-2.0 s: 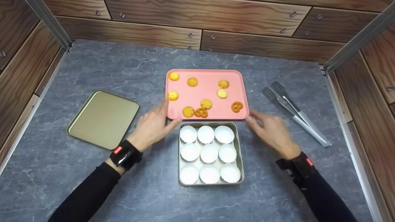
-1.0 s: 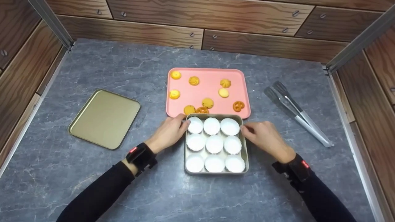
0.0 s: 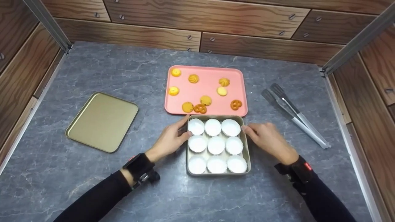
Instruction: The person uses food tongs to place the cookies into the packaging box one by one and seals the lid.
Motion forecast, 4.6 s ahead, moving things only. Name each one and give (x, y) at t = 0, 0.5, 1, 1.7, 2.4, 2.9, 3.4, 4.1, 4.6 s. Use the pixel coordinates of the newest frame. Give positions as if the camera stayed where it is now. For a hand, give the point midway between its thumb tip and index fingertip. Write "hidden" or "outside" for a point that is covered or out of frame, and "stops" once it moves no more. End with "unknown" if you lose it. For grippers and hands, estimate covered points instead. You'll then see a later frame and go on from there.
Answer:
metal food tongs: (294, 115) (294, 115) (294, 115) (295, 114) (279, 104) (258, 98) (254, 96) stops
right hand: (251, 134) (275, 119) (291, 114) (295, 120) (282, 109) (262, 104) (257, 103) stops

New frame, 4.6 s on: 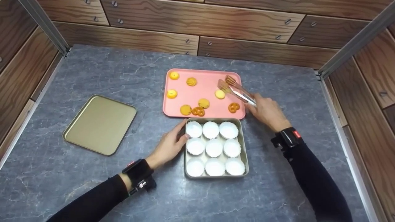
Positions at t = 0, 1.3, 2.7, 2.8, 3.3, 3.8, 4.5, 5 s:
metal food tongs: (251, 101) (257, 114) (235, 133) (235, 133) (233, 132) (232, 134) (244, 125) (269, 118)
golden swirl cookie: (226, 85) (224, 93) (197, 122) (197, 122) (195, 123) (195, 124) (195, 129) (195, 129)
right hand: (253, 105) (261, 120) (241, 139) (240, 139) (238, 138) (237, 139) (248, 131) (271, 123)

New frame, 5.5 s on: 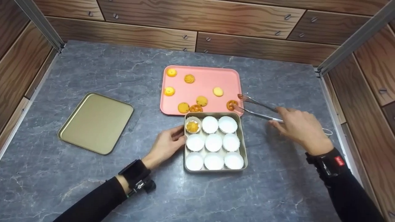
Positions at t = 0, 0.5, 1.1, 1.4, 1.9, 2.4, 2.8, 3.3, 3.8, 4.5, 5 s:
metal food tongs: (274, 115) (264, 111) (264, 110) (262, 110) (263, 111) (264, 111) (268, 111) (274, 116) (267, 123) (251, 131) (250, 133)
brown pretzel-shaped cookie: (232, 105) (231, 100) (235, 97) (234, 97) (234, 97) (235, 96) (236, 96) (238, 99) (225, 105) (211, 119) (209, 122)
right hand: (277, 121) (268, 117) (268, 117) (266, 117) (266, 118) (267, 118) (269, 119) (274, 121) (268, 128) (256, 137) (252, 136)

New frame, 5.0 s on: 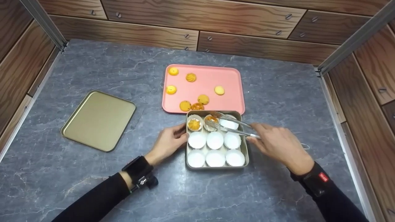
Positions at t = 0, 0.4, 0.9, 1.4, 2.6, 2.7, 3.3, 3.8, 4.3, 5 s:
metal food tongs: (251, 131) (250, 131) (249, 130) (251, 130) (240, 104) (239, 103) (236, 104) (241, 104) (242, 104) (251, 107)
round speckled golden cookie: (204, 99) (204, 99) (204, 99) (204, 99) (204, 99) (204, 99) (204, 99) (210, 94) (211, 93) (216, 92)
right hand: (253, 134) (253, 135) (252, 134) (253, 134) (243, 109) (241, 108) (239, 108) (244, 111) (244, 109) (253, 112)

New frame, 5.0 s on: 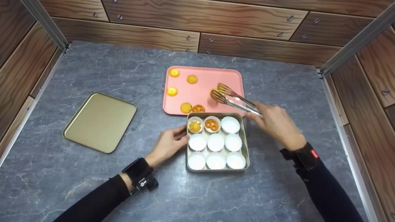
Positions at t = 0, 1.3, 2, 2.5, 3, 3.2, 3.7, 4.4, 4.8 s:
metal food tongs: (252, 109) (277, 133) (277, 134) (275, 134) (276, 131) (277, 122) (271, 111) (260, 106) (255, 105)
round speckled golden cookie: (217, 94) (231, 116) (232, 122) (229, 126) stops
right hand: (254, 114) (275, 137) (274, 137) (271, 137) (272, 133) (274, 123) (272, 115) (261, 110) (257, 109)

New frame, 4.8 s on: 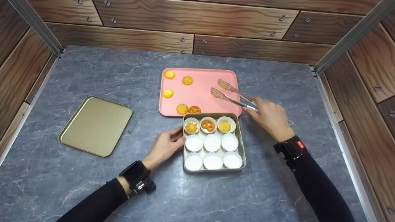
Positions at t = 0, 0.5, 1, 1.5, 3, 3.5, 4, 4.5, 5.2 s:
metal food tongs: (251, 104) (249, 105) (249, 106) (249, 106) (257, 110) (256, 115) (253, 120) (245, 128) (241, 137)
smooth pale yellow cookie: (216, 93) (216, 92) (217, 91) (217, 91) (220, 93) (218, 98) (212, 103) (203, 118) (196, 134)
right hand: (252, 108) (250, 110) (250, 110) (250, 111) (258, 115) (259, 121) (257, 125) (250, 133) (244, 141)

